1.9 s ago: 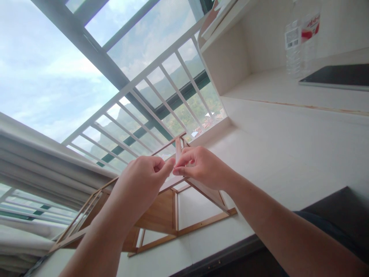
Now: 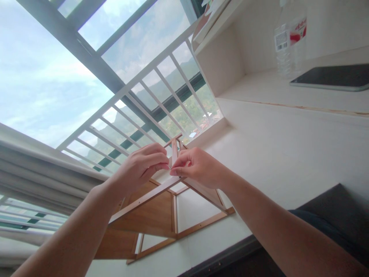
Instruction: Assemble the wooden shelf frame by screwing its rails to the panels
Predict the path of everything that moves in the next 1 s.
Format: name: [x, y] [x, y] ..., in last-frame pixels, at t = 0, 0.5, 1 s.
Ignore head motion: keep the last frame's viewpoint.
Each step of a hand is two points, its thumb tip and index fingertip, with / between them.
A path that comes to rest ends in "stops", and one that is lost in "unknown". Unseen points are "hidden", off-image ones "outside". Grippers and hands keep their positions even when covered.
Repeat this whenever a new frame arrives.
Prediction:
left hand: [166, 164]/[164, 171] [167, 167]/[157, 183] [167, 165]/[164, 177]

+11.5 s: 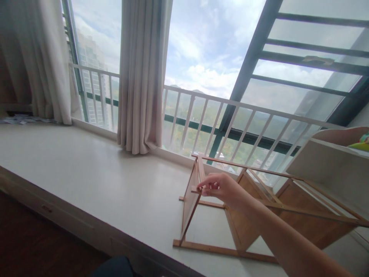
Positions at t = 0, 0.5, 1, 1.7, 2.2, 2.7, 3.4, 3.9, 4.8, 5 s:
small metal hex key: hidden [212, 250] [225, 229] [205, 184] [204, 183] [204, 182] stops
right hand: [200, 192]/[198, 188] [219, 260]/[213, 242] [218, 230]/[210, 222] [212, 183]/[208, 185] [209, 182]/[211, 186] [205, 181]/[213, 188] [216, 178]/[209, 180] [202, 174]/[201, 176] [204, 181]/[200, 179] [205, 178]/[204, 176]

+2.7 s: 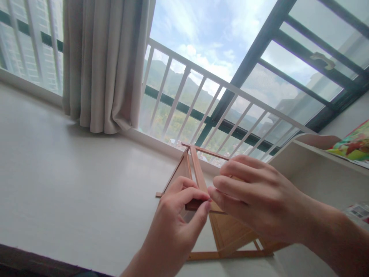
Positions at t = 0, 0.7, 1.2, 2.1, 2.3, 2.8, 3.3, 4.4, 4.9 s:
left hand: [209, 202]/[213, 206] [208, 200]/[212, 208] [211, 200]/[212, 205] [209, 200]/[212, 208] [209, 200]/[213, 207] [208, 200]/[213, 206] [205, 198]/[207, 208] [206, 196]/[210, 198] unknown
right hand: [218, 195]/[228, 208] [239, 191]/[226, 196] [212, 182]/[207, 183] [220, 200]/[206, 190] [221, 192]/[214, 185] [217, 181]/[215, 185] [219, 198]/[212, 193] [216, 183]/[217, 187] [208, 185]/[204, 181]

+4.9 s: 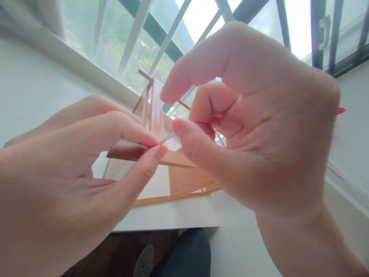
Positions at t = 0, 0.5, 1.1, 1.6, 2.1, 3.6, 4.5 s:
small metal hex key: hidden hidden [165, 137] [157, 140] [170, 136] [167, 135] [158, 137]

